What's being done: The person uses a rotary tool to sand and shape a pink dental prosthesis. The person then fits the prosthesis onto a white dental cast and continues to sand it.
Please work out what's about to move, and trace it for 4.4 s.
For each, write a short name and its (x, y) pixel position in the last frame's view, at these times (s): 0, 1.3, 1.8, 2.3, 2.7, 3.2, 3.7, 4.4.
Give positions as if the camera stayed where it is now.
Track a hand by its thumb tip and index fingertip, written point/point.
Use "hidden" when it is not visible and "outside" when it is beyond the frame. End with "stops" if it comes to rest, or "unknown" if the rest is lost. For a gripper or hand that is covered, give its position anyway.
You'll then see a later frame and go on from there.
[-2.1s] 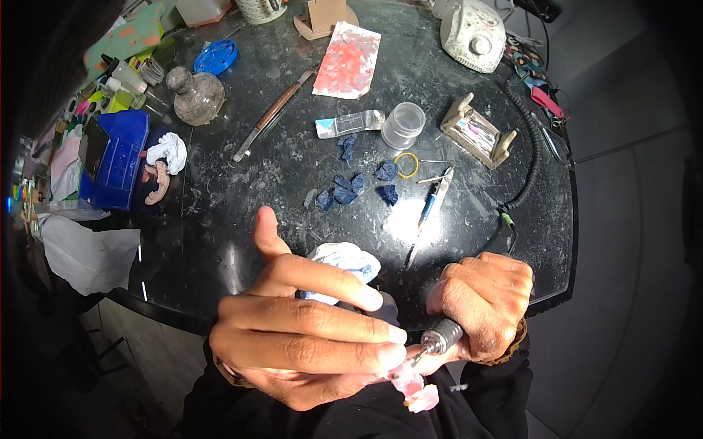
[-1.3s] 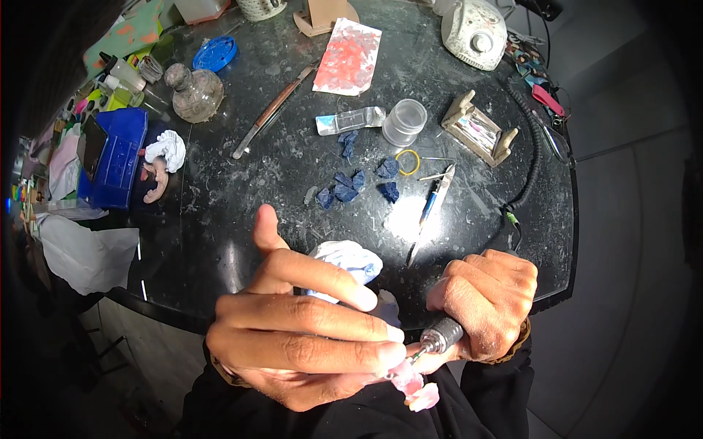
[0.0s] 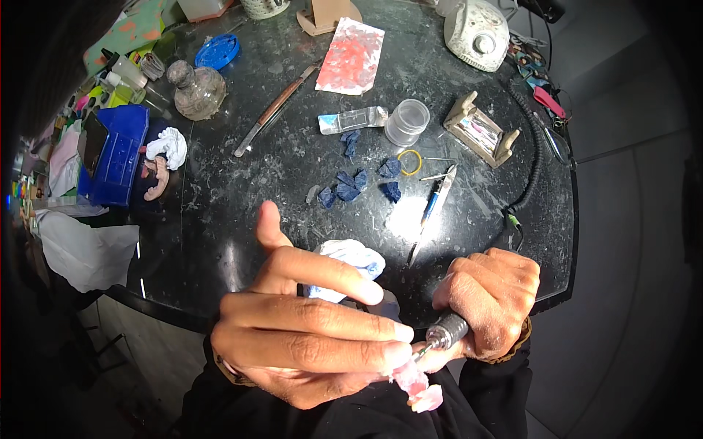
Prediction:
rotary tool handpiece: (448, 330) (449, 330) (449, 330) (525, 261) (511, 336) (491, 372) (497, 351) (417, 337)
pink dental prosthesis: (414, 383) (416, 383) (416, 382) (414, 334) (413, 319) (400, 315) (413, 322) (345, 287)
white and blue dental cast: (346, 266) (346, 266) (346, 266) (346, 266) (346, 266) (346, 266) (346, 266) (332, 275)
left hand: (383, 369)/(378, 360) (383, 363)/(379, 356) (383, 367)/(378, 357) (375, 340)/(359, 331) (388, 326)/(353, 316) (371, 327)/(364, 329) (254, 259)/(199, 182) (296, 295)/(359, 242)
right hand: (386, 354)/(451, 294) (386, 353)/(454, 296) (386, 351)/(460, 301) (439, 275)/(496, 253) (420, 307)/(432, 285) (416, 319)/(430, 297) (414, 311)/(435, 277) (366, 288)/(373, 255)

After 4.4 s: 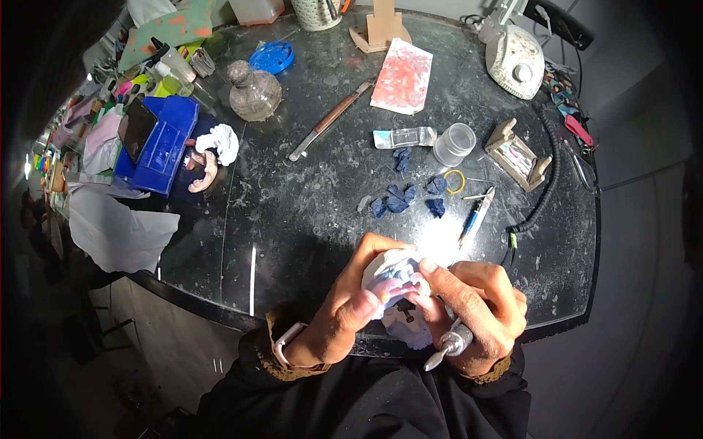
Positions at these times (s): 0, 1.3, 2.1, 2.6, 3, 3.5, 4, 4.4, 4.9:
rotary tool handpiece: (458, 337) (487, 319) (484, 301) (501, 320) (489, 348) (504, 344) (510, 332) (503, 334) (497, 329)
pink dental prosthesis: (398, 289) (410, 322) (412, 302) (416, 303) (416, 314) (423, 320) (418, 315) (414, 307) (417, 306)
white and blue dental cast: (392, 274) (405, 302) (409, 287) (406, 293) (405, 299) (408, 307) (409, 300) (411, 291) (410, 289)
left hand: (365, 288)/(407, 251) (392, 354)/(403, 276) (409, 327)/(401, 265) (421, 320)/(412, 272) (417, 322)/(409, 272) (427, 341)/(404, 282) (406, 328)/(404, 274) (384, 308)/(416, 259) (409, 323)/(423, 252)
right hand: (414, 291)/(428, 260) (417, 346)/(425, 273) (423, 328)/(426, 258) (428, 311)/(429, 286) (443, 320)/(429, 303) (443, 328)/(434, 306) (432, 312)/(443, 283) (431, 296)/(440, 279) (421, 315)/(435, 272)

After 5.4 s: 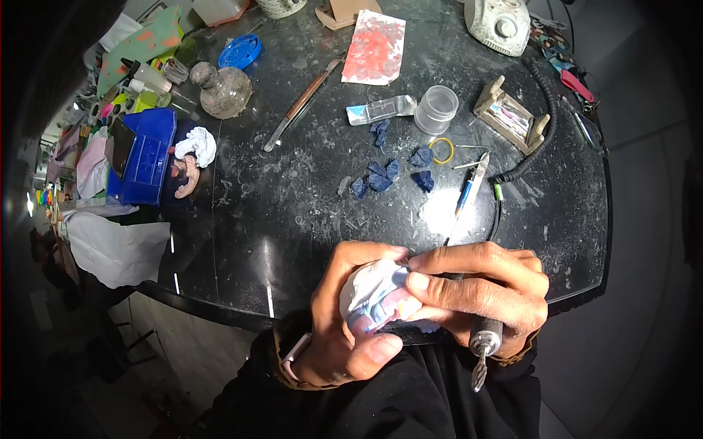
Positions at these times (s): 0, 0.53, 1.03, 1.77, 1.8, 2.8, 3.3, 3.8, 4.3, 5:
rotary tool handpiece: (485, 334) (492, 331) (500, 337) (481, 320) (482, 320) (477, 314) (477, 312) (497, 326) stops
pink dental prosthesis: (387, 313) (401, 351) (397, 354) (370, 315) (370, 314) (378, 299) (387, 305) (399, 343) (399, 341) (387, 323)
white and blue dental cast: (375, 293) (388, 329) (385, 332) (368, 294) (368, 293) (367, 283) (373, 288) (383, 319) (382, 318) (379, 297)
left hand: (386, 347)/(391, 245) (403, 372)/(390, 280) (399, 366)/(397, 274) (364, 321)/(388, 258) (364, 322)/(388, 258) (375, 303)/(389, 248) (384, 310)/(393, 249) (398, 349)/(406, 269) (396, 348)/(404, 267) (377, 356)/(397, 246)
right hand: (411, 309)/(411, 279) (413, 354)/(405, 279) (414, 359)/(407, 294) (406, 327)/(404, 275) (407, 328)/(404, 277) (404, 311)/(399, 259) (401, 315)/(406, 264) (415, 338)/(408, 298) (417, 337)/(410, 303) (415, 316)/(406, 290)

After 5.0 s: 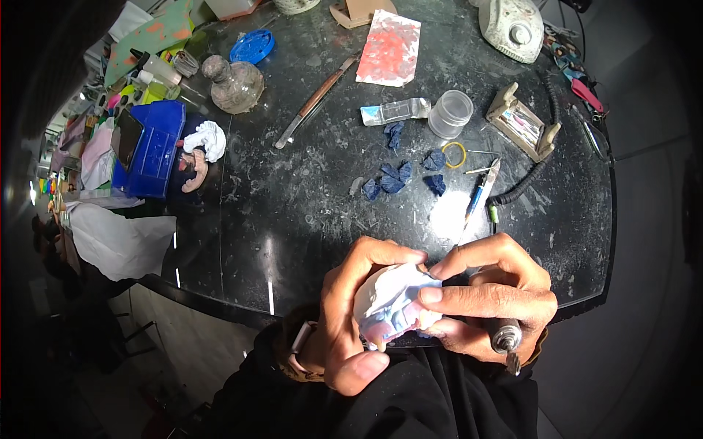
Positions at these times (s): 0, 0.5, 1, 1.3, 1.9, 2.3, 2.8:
rotary tool handpiece: (505, 334) (487, 325) (482, 326) (474, 325) (481, 305) (496, 304) (528, 289)
pink dental prosthesis: (400, 324) (396, 296) (397, 293) (393, 284) (401, 272) (417, 289) (457, 293)
white and blue dental cast: (392, 299) (389, 279) (388, 277) (385, 273) (393, 270) (397, 283) (378, 254)
left hand: (388, 357)/(411, 249) (383, 317)/(405, 233) (379, 312)/(404, 230) (348, 294)/(409, 236) (365, 286)/(403, 227) (381, 317)/(392, 231) (351, 281)/(363, 205)
right hand: (425, 318)/(421, 292) (414, 288)/(423, 261) (419, 285)/(428, 257) (420, 280)/(428, 248) (415, 272)/(435, 239) (431, 269)/(443, 240) (446, 284)/(461, 249)

